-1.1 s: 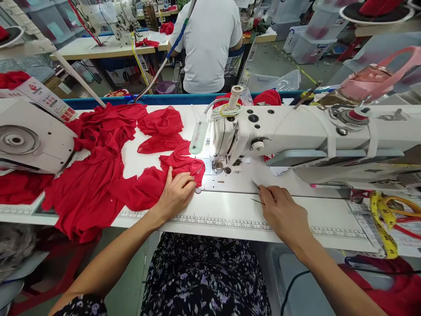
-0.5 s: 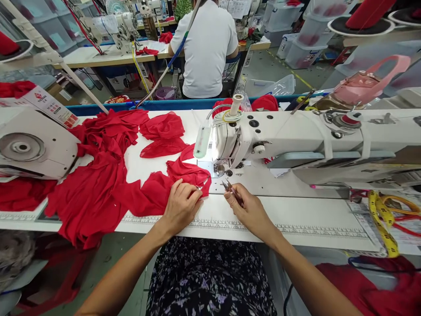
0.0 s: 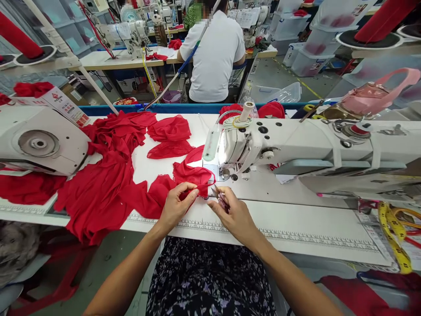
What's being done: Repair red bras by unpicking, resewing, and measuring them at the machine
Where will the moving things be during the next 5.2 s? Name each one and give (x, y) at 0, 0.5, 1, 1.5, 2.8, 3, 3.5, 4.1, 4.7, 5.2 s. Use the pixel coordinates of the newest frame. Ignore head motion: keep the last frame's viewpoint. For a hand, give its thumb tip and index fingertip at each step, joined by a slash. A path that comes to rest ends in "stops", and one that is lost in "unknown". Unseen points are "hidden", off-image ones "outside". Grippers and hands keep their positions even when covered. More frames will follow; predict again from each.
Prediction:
red lace bra: (176, 182) (176, 183) (177, 183) (177, 183) (157, 176) (159, 182) (189, 247) (222, 244) (217, 197) (216, 194)
pink-handled thread snips: (220, 197) (230, 195) (212, 197) (214, 203) (258, 199) (258, 199) (258, 199) (258, 199) hidden hidden
left hand: (198, 191)/(199, 192) (199, 194)/(199, 196) (202, 198)/(203, 198) (198, 200)/(204, 201) (145, 170)/(145, 173) (156, 176)/(154, 179) (151, 214)/(138, 193) (213, 217)/(189, 228) (174, 225)/(179, 208) (192, 196)/(191, 179)
right hand: (209, 199)/(212, 194) (222, 196)/(222, 196) (211, 200)/(218, 211) (215, 211)/(223, 215) (217, 240)/(210, 239) (203, 218)/(199, 216) (206, 205)/(206, 202) (276, 232)/(258, 218) (251, 235)/(244, 226) (225, 216)/(215, 208)

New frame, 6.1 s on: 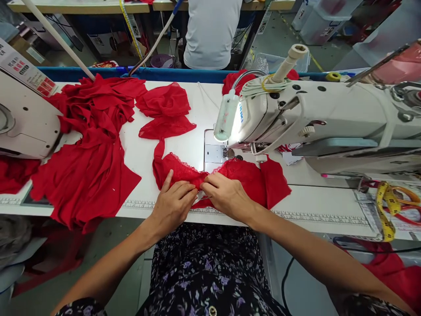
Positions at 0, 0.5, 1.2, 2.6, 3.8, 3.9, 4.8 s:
red lace bra: (220, 174) (216, 175) (215, 176) (221, 185) (217, 177) stops
left hand: (193, 196)/(201, 192) (192, 195)/(199, 190) (199, 194)/(198, 193) (195, 188)/(197, 191) stops
right hand: (209, 188)/(206, 191) (206, 191)/(204, 195) (217, 191)/(214, 193) (293, 188)/(287, 177) (213, 197)/(213, 196) (213, 196)/(214, 197) (211, 194)/(214, 197)

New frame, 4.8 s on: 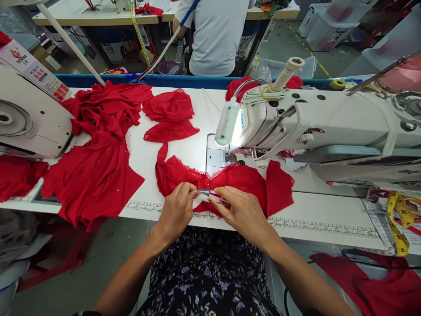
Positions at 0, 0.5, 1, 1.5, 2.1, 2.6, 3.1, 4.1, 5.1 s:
red lace bra: (219, 180) (220, 188) (220, 188) (219, 184) (219, 184) (218, 185) (219, 183) (212, 181) (216, 208)
pink-handled thread snips: (212, 195) (269, 185) (312, 193) stops
left hand: (193, 191)/(196, 195) (186, 214)/(189, 220) (201, 222)/(204, 210) (212, 222)/(214, 212) (218, 226)/(218, 211) (200, 221)/(204, 210) (205, 219)/(210, 209) (201, 220)/(206, 210) (200, 231)/(208, 224)
right hand: (212, 198)/(214, 201) (264, 193)/(267, 183) (290, 200)/(289, 190) (223, 214)/(220, 203) (223, 214)/(214, 201) (223, 210)/(215, 200) (219, 211)/(208, 206) (214, 186)/(212, 185) (238, 198)/(237, 192)

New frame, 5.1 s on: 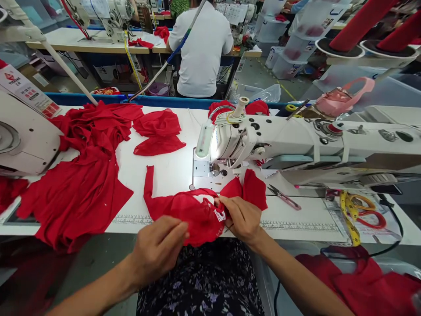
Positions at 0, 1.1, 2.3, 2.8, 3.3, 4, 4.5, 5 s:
red lace bra: (201, 213) (208, 216) (198, 212) (201, 213) (198, 215) (198, 221) (204, 187) (202, 186)
white marking pen with pink end: (309, 187) (309, 187) hidden (310, 195) (312, 220) (250, 234) (262, 234) (319, 235)
left hand: (187, 236)/(193, 228) (192, 211)/(209, 193) (189, 205)/(184, 203) (187, 205)/(189, 202) (179, 209)/(187, 205) (154, 224)/(163, 222) (203, 222)/(204, 201) (200, 220)/(203, 208)
right hand: (220, 203)/(218, 197) (218, 207)/(214, 202) (305, 202)/(298, 198) (319, 198)/(307, 189) (276, 229)/(274, 205) (264, 220)/(242, 213) (275, 218)/(247, 208) (296, 219)/(267, 214)

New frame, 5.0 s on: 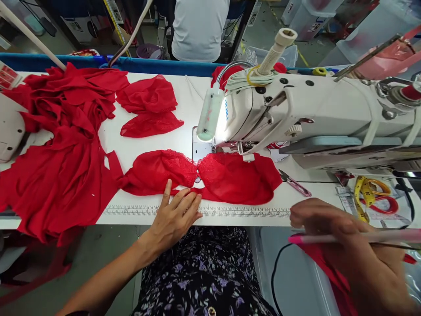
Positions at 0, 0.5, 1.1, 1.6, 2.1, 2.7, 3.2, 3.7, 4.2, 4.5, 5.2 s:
red lace bra: (203, 174) (200, 175) (200, 175) (200, 175) (199, 172) (198, 172) (193, 173) (193, 173) (193, 173) (193, 173) (197, 172)
white marking pen with pink end: (352, 238) (246, 225) (255, 258) (252, 231) (219, 213) (215, 211) (219, 208) (201, 204) (220, 219) (267, 202) (209, 194)
pink pen cap: hidden hidden hidden (221, 237) (220, 180) (218, 180) (196, 184) (187, 184) (189, 218) (191, 246) hidden
dark-handled awl: (391, 246) (273, 240) (295, 195) (306, 175) stops
left hand: (200, 211)/(204, 198) (221, 236)/(225, 237) (222, 255)/(224, 250) (227, 244)/(220, 235) (204, 218)/(201, 195) (203, 218)/(200, 196) (202, 217)/(200, 195) (201, 215)/(196, 196) (208, 234)/(204, 235) (196, 244)/(191, 257) (201, 216)/(195, 211)
right hand: (319, 216)/(281, 207) (233, 246)/(220, 221) (292, 173)/(294, 167) (235, 233)/(223, 224) (220, 197)/(205, 188) (220, 197)/(206, 189) (209, 197)/(199, 183) (197, 192)/(189, 186) (207, 230)/(200, 231) (260, 200)/(243, 201) (199, 189)/(198, 189)

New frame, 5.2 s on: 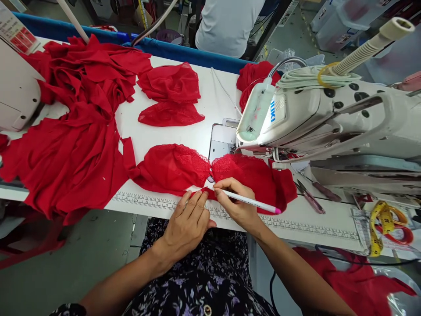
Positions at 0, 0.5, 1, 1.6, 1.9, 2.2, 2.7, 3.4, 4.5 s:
white marking pen with pink end: (247, 200) (230, 215) (254, 203) (239, 208) (247, 197) (243, 194) (240, 195) (246, 193) (305, 245)
left hand: (214, 217)/(207, 211) (212, 219)/(204, 213) (208, 218)/(201, 211) (209, 217)/(202, 209) (210, 218)/(203, 210) (210, 218)/(203, 209) (209, 217)/(202, 209) (208, 216)/(202, 210) (254, 243)/(248, 249)
right hand: (217, 189)/(215, 189) (214, 196)/(208, 187) (229, 190)/(227, 182) (220, 193)/(216, 185) (219, 189)/(219, 191) (217, 186)/(216, 189) (215, 186)/(214, 187) (219, 183)/(219, 186) (287, 242)/(271, 245)

